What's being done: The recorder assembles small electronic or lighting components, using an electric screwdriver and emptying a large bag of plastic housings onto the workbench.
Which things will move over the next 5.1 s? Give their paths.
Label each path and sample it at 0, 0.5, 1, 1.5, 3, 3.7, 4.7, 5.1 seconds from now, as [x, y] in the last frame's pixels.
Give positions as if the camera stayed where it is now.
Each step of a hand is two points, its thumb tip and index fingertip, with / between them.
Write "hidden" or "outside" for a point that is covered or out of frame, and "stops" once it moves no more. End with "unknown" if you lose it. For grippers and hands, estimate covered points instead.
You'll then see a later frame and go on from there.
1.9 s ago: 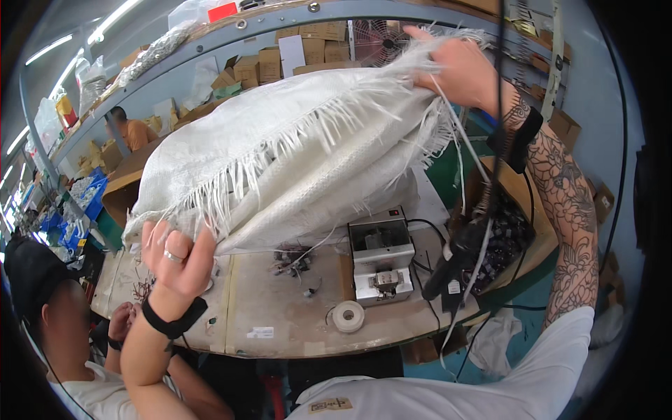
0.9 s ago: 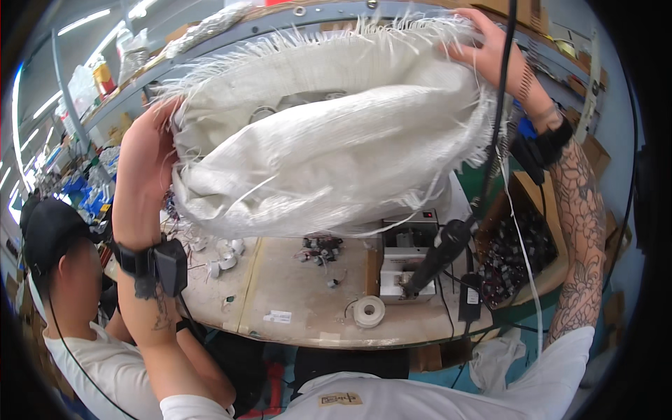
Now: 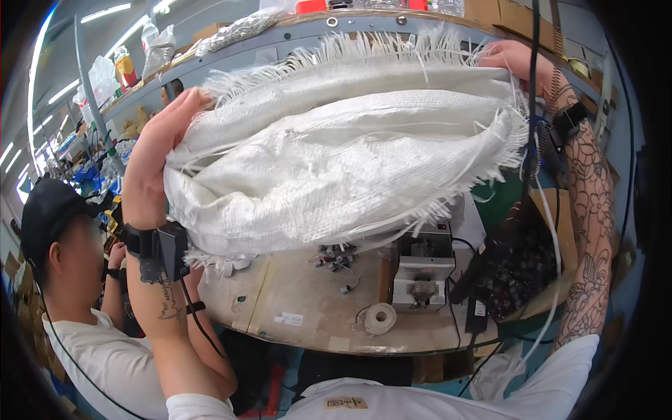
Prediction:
white woven sack: [341, 152] [348, 146] [345, 163] [331, 156] [345, 162] [363, 176] [364, 178] [367, 181]
pile of white plastic housings: hidden hidden hidden [318, 127] [305, 131] hidden [392, 126] [367, 127]
left hand: [202, 100]/[215, 96] [210, 155]/[211, 96] [220, 119]/[213, 96] [218, 59]/[237, 53] [214, 26]/[224, 34] [317, 120]/[332, 91] [286, 119]/[309, 107] [327, 110]/[338, 96]
right hand: [479, 57]/[477, 63] [478, 63]/[483, 51] [522, 77]/[500, 30] [469, 42]/[412, 59] [436, 100]/[422, 78] [435, 73]/[429, 76] [436, 91]/[434, 93] [437, 81]/[431, 85]

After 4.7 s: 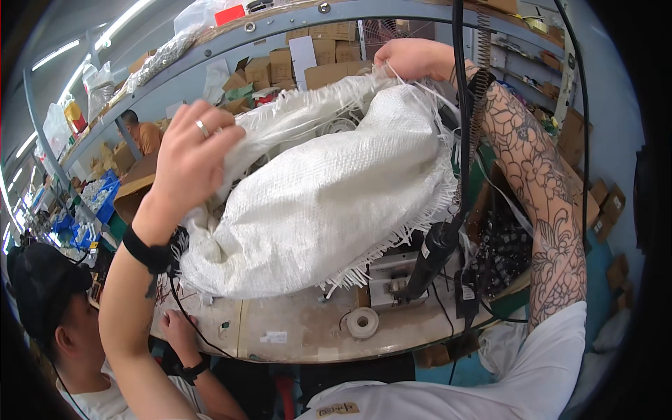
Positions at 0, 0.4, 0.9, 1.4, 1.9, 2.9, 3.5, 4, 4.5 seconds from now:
white woven sack: [315, 189] [321, 189] [319, 179] [307, 184] [308, 176] [318, 187] [316, 208] [316, 208] [324, 233]
pile of white plastic housings: [336, 126] [311, 131] [294, 138] [279, 145] [263, 138] [252, 160] [283, 167] [291, 169] [312, 199]
left hand: [217, 145]/[236, 128] [262, 124]/[270, 105] [238, 75]/[244, 86] [245, 78]/[252, 84] [227, 82]/[240, 80] [234, 108]/[243, 106] [223, 130]/[228, 128] [199, 144]/[206, 127] [227, 323]/[225, 211]
right hand: [384, 77]/[383, 79] [384, 66]/[379, 70] [392, 49]/[392, 32] [307, 80]/[290, 53] [345, 90]/[347, 77] [348, 71]/[353, 66] [390, 134]/[361, 102] [432, 160]/[388, 106] [457, 197]/[402, 127]

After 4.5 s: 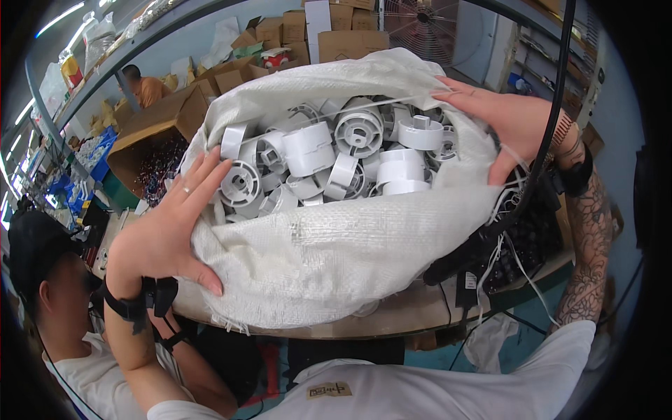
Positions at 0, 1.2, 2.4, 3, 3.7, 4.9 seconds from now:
white woven sack: [341, 199] [350, 180] [354, 169] [340, 192] [337, 199] [350, 150]
pile of white plastic housings: [331, 157] [318, 138] [338, 141] [327, 142] [334, 138] [332, 79]
left hand: [218, 298]/[224, 165] [313, 26]/[316, 44] [292, 22]/[296, 36] [308, 64]/[300, 58] [322, 107]/[307, 81] [297, 31]/[281, 40]
right hand: [485, 180]/[437, 94] [450, 61]/[436, 62] [488, 149]/[479, 111] [473, 98]/[476, 86] [467, 110]/[441, 74] [426, 18]/outside

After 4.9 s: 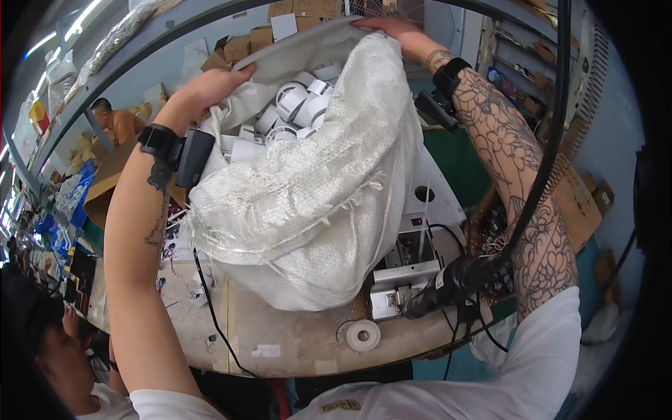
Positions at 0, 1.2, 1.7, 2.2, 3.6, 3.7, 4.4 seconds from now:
white woven sack: [310, 173] [317, 143] [326, 112] [357, 109] [339, 80] [341, 84] [321, 127]
pile of white plastic housings: [289, 110] [313, 84] [304, 55] [287, 75] [322, 67] [323, 74] [300, 123]
left hand: [255, 69]/[243, 79] [239, 63]/[237, 57] [215, 69]/[229, 60] [231, 126]/[243, 116] [325, 106]/[323, 107] [328, 109]/[327, 110] [341, 173]/[339, 166]
right hand: [369, 43]/[352, 23] [384, 137]/[377, 165] [392, 70]/[389, 70] [477, 76]/[473, 72] [230, 86]/[239, 80] [239, 83]/[248, 78] [292, 29]/[313, 34]

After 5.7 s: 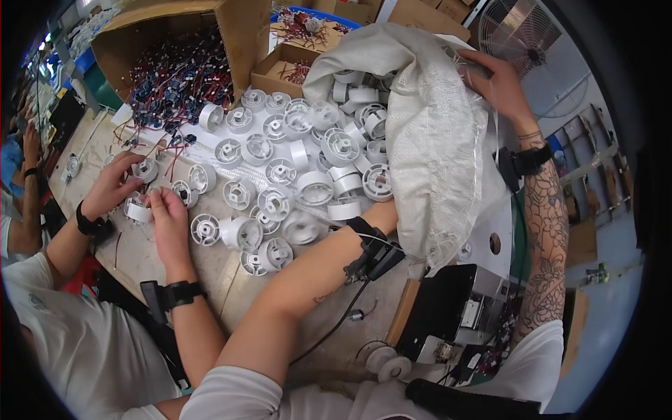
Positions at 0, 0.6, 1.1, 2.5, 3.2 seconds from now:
white woven sack: [420, 131] [434, 141] [444, 135] [439, 121] [451, 137]
pile of white plastic housings: [304, 163] [284, 166] stops
round white plastic housing: hidden [461, 247] hidden hidden [501, 317]
left hand: [434, 180]/[429, 163] [445, 188]/[445, 165] [457, 186]/[456, 157] [435, 241]/[436, 235] [416, 178]/[415, 155]
right hand: [468, 71]/[467, 52] [514, 135]/[526, 137] [518, 126]/[521, 129] [478, 244]/[473, 238] [500, 299]/[503, 267]

